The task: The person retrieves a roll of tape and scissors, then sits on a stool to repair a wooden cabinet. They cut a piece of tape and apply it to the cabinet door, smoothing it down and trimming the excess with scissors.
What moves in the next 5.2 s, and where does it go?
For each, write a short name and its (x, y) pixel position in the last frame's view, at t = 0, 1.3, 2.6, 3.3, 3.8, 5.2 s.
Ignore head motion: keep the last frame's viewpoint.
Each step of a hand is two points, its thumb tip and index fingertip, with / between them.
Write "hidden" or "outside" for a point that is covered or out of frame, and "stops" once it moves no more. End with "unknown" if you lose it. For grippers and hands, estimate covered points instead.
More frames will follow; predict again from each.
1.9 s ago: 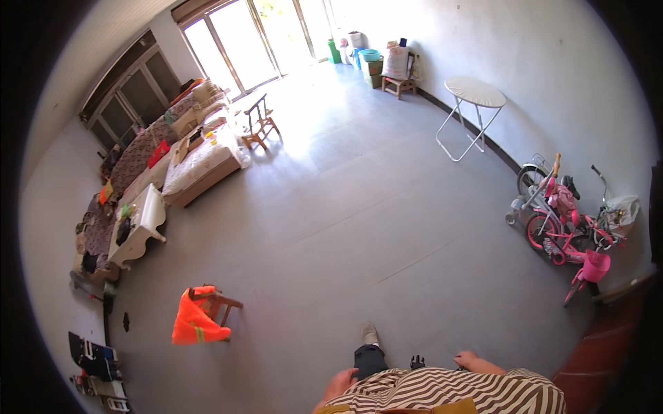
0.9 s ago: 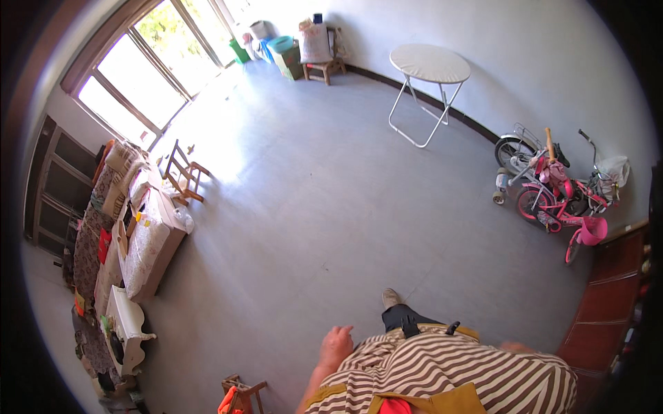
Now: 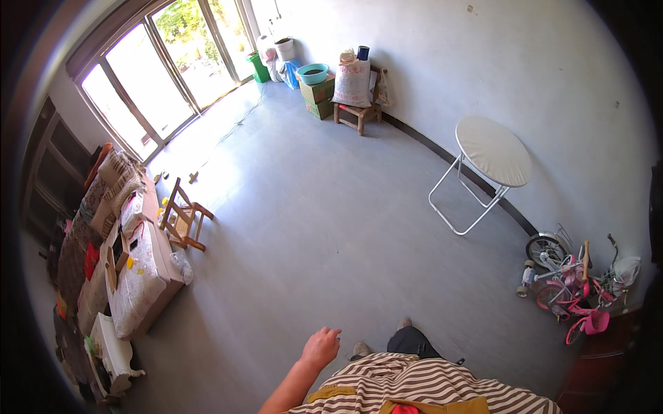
roll of clear packing tape: (348, 56) (348, 56) (348, 56) (352, 62) (344, 56) (274, 79)
left hand: (338, 340)/(340, 332) (301, 163)/(302, 161) (271, 103)/(272, 103) (270, 83)/(271, 84) (265, 74)/(267, 75) (270, 84)/(273, 87)
right hand: (458, 374)/(460, 374) (414, 231)/(417, 238) (344, 90)/(346, 89) (352, 72)/(357, 70) (347, 60)/(351, 62) (315, 84)/(312, 93)

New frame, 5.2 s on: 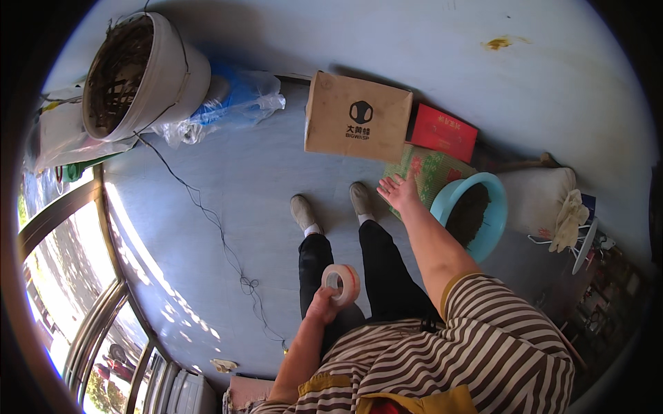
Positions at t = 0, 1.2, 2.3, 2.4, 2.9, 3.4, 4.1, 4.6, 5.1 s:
roll of clear packing tape: (340, 284) (344, 286) (351, 286) (351, 286) (351, 282) (353, 278) hidden hidden hidden
orange-handled scissors: hidden hidden hidden hidden (378, 124) (431, 305) (396, 339) (381, 352) (424, 355)
brown cardboard shoebox: (358, 117) (362, 122) (387, 100) (387, 101) (388, 99) (366, 119) (366, 119) hidden hidden
left hand: (336, 291)/(342, 281) (341, 293)/(346, 281) (347, 294)/(352, 284) (348, 294)/(353, 284) (347, 287)/(352, 277) (337, 278)/(339, 267) unknown
right hand: (413, 168)/(394, 175) (416, 163)/(399, 164) (369, 88)/(367, 82) (369, 89)/(366, 82) (379, 109)/(373, 103) (433, 320)/(435, 312) (358, 352)/(354, 354) (388, 345)/(380, 349) (438, 353)/(430, 358)

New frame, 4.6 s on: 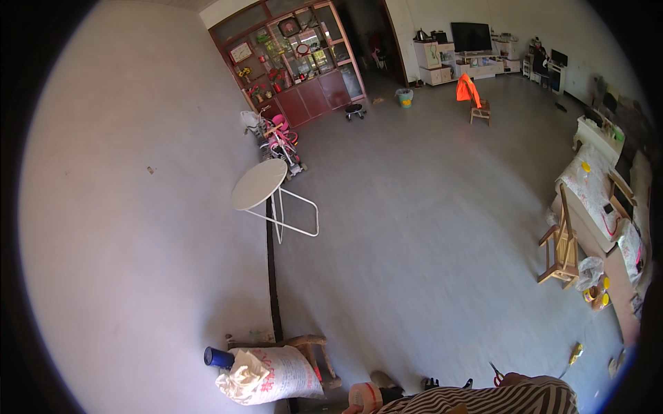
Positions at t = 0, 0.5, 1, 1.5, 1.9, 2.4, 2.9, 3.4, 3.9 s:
roll of clear packing tape: hidden hidden hidden hidden (338, 156) (333, 129) (339, 117) (341, 106) (342, 91)
orange-handled scissors: (497, 375) (488, 306) (470, 241) (451, 190) (443, 184) (434, 177) (393, 120) (393, 133) (401, 108)
right hand: (486, 377)/(494, 378) (470, 318)/(481, 323) (469, 292)/(479, 299) (445, 196)/(457, 201) (424, 208)/(430, 213) (427, 177)/(431, 180) (393, 122)/(397, 122) (388, 135)/(390, 136) (398, 107)/(402, 110)

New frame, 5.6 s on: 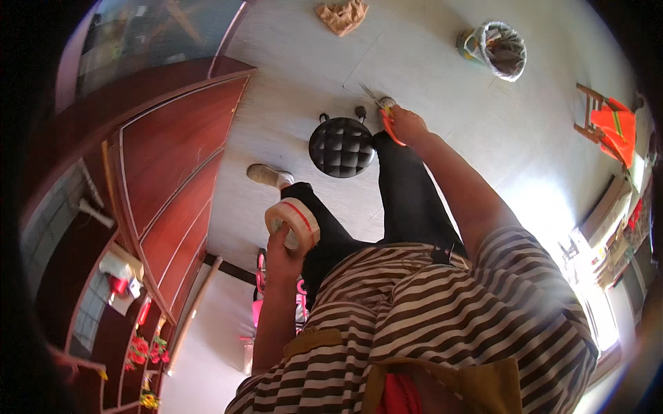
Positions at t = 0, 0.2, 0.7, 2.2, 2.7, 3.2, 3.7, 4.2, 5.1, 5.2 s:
roll of clear packing tape: (292, 225) (281, 202) (276, 175) (239, 148) (227, 137) (253, 163) (296, 151) (305, 145) stops
orange-handled scissors: (382, 111) (364, 112) (354, 138) (335, 110) (322, 107) (276, 163) (307, 139) (322, 146) stops
black rolling stool: (342, 147) (342, 147) (328, 153) (316, 173) stops
left hand: (294, 234)/(289, 218) (276, 200)/(279, 191) (272, 173)/(276, 168) (224, 150)/(230, 141) (216, 147)/(214, 134) (245, 164)/(246, 156) (271, 120)/(277, 118) (292, 144)/(285, 141) stops
right hand: (386, 120)/(397, 119) (363, 119)/(376, 116) (351, 141)/(359, 132) (329, 124)/(347, 116) (307, 118)/(315, 115) (272, 181)/(278, 158) (292, 151)/(300, 135) (299, 147)/(310, 130) (296, 153)/(305, 129) (295, 153)/(306, 129)

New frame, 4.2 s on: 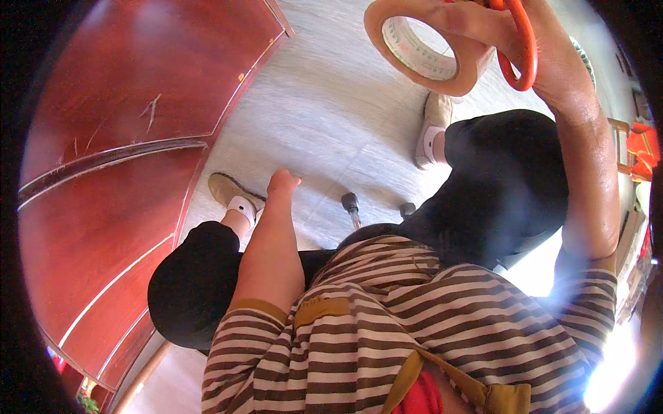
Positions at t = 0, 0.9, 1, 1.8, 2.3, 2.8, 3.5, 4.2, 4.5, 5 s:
roll of clear packing tape: (427, 46) (420, 55) (421, 55) (423, 53) (420, 53) (429, 59) (431, 55) (434, 59) (429, 54) (448, 19)
orange-handled scissors: (515, 36) (512, 48) (514, 50) (497, 40) (500, 45) (503, 51) (496, 43) (488, 43) (484, 41) (494, 7)
left hand: (299, 182)/(288, 178) (291, 181)/(287, 179) (292, 182)/(289, 179) (296, 180)/(292, 178) (282, 172)/(281, 171) (297, 184)/(293, 183) (285, 173)/(282, 177) (298, 180)/(294, 180) (289, 171)/(288, 171) (286, 83)/(292, 73)
right hand: (430, 19)/(454, 0) (412, 35)/(436, 0) (416, 28)/outside (404, 34)/(433, 1) (422, 16)/(441, 0) (420, 27)/(445, 8) (427, 22)/(447, 7) (421, 30)/(447, 15) (414, 18)/(446, 10) outside

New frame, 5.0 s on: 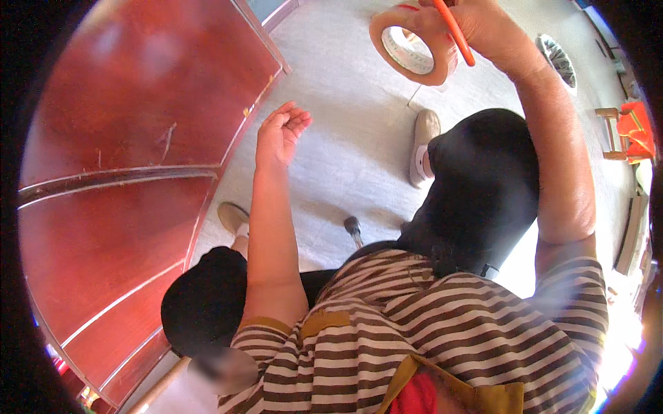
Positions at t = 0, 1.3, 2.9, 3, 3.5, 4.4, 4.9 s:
roll of clear packing tape: (412, 46) (426, 123) (426, 123) (426, 123) (426, 123) outside (228, 2)
orange-handled scissors: (452, 25) (452, 81) (444, 74) (453, 81) (433, 112) outside outside
green trash bin with plastic liner: (556, 62) (556, 62) (364, 43) (367, 43) (369, 51) stops
left hand: (286, 115)/(291, 106) (331, 15)/(372, 27) (364, 9)/(357, 7) (360, 14)/(353, 10) (320, 75)/(317, 64) (298, 59)/(233, 8) (277, 47)/(250, 27)
right hand: (408, 17)/(430, 14) (443, 83)/(453, 80) (437, 84)/(449, 72) (440, 91)/(451, 81) (432, 118)/(441, 121) outside (272, 12)/(272, 20)

